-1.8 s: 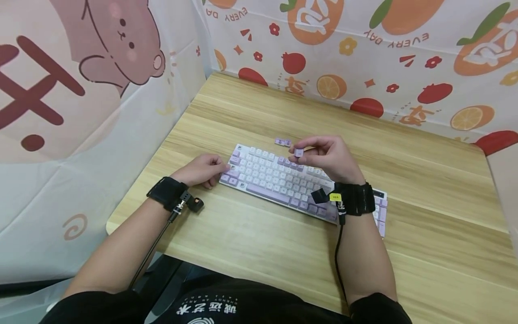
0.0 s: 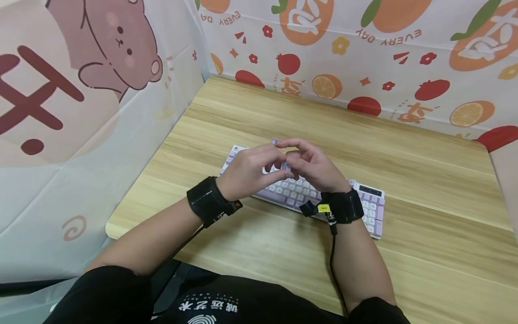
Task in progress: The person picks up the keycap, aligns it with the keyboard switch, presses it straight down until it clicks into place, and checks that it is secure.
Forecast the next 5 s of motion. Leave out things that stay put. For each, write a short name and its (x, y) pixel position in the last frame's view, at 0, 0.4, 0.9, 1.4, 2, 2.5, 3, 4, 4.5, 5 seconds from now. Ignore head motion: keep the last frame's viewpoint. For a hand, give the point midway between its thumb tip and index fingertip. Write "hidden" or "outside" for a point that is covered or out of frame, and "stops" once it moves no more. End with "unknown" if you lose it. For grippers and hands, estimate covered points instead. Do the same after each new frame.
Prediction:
small purple keycap: (286, 167) (267, 153) (245, 138) (234, 143) (237, 146) (237, 148) stops
left hand: (277, 169) (270, 168) (236, 141) (219, 144) (222, 147) (222, 147) (222, 148) (222, 146) (223, 148) (227, 148)
right hand: (268, 154) (261, 161) (268, 154) (271, 155) (271, 156) (270, 157) (269, 158) (268, 158) (271, 156) (285, 147)

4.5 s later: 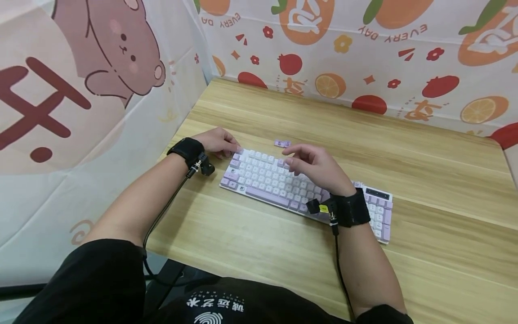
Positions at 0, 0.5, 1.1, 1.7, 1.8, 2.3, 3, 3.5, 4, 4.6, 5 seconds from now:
wide purple keycap: (279, 143) (279, 143) (279, 143) (275, 143) (275, 144) (267, 131) (278, 152) (276, 153) (267, 157) (262, 162) (259, 164)
left hand: (226, 150) (230, 150) (228, 147) (228, 146) (227, 146) (227, 147) (228, 146) (224, 147) (238, 150) (250, 164) (247, 166)
right hand: (272, 158) (286, 149) (268, 139) (261, 146) (261, 146) (252, 133) (261, 152) (265, 153) (257, 148) (250, 150) (245, 153)

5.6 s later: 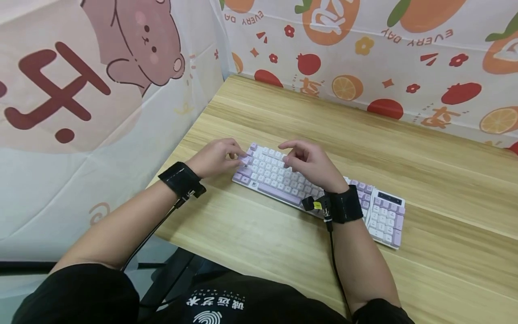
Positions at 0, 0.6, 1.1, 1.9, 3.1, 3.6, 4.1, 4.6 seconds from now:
right hand: (267, 153) (267, 156) (266, 157) (264, 159) (263, 161) (262, 164) (260, 165) (251, 168)

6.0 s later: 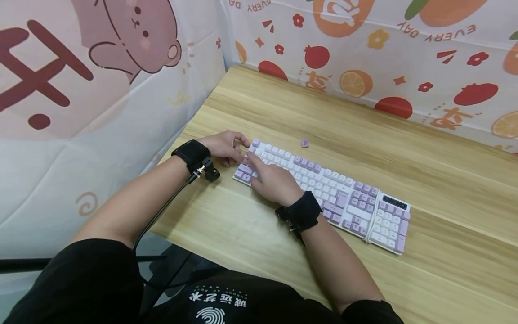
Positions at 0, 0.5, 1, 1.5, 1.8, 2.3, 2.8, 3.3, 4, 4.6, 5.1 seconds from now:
small purple keycap: (304, 143) (304, 143) (304, 143) (304, 142) (304, 142) (298, 142) (301, 151) (293, 156) (282, 162) (274, 169) (254, 176)
left hand: (232, 155) (236, 153) (234, 155) (234, 154) (234, 153) (234, 153) (235, 152) (229, 139) (269, 165) (264, 170) (242, 177)
right hand: (235, 166) (243, 157) (281, 139) (287, 148) (290, 151) (282, 141) (287, 151) (281, 153) (269, 155) (261, 162) (252, 167)

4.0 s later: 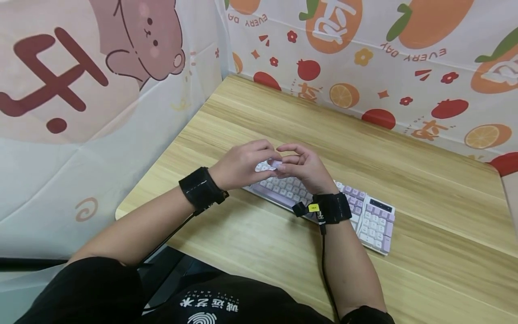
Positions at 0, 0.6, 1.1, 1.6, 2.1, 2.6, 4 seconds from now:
small purple keycap: (277, 165) (269, 171) (251, 177) hidden hidden hidden hidden
left hand: (265, 167) (260, 172) (239, 178) (234, 184) (236, 185) (237, 185) (235, 177)
right hand: (265, 158) (257, 164) (248, 169) (251, 169) (248, 171) (248, 172) (241, 182)

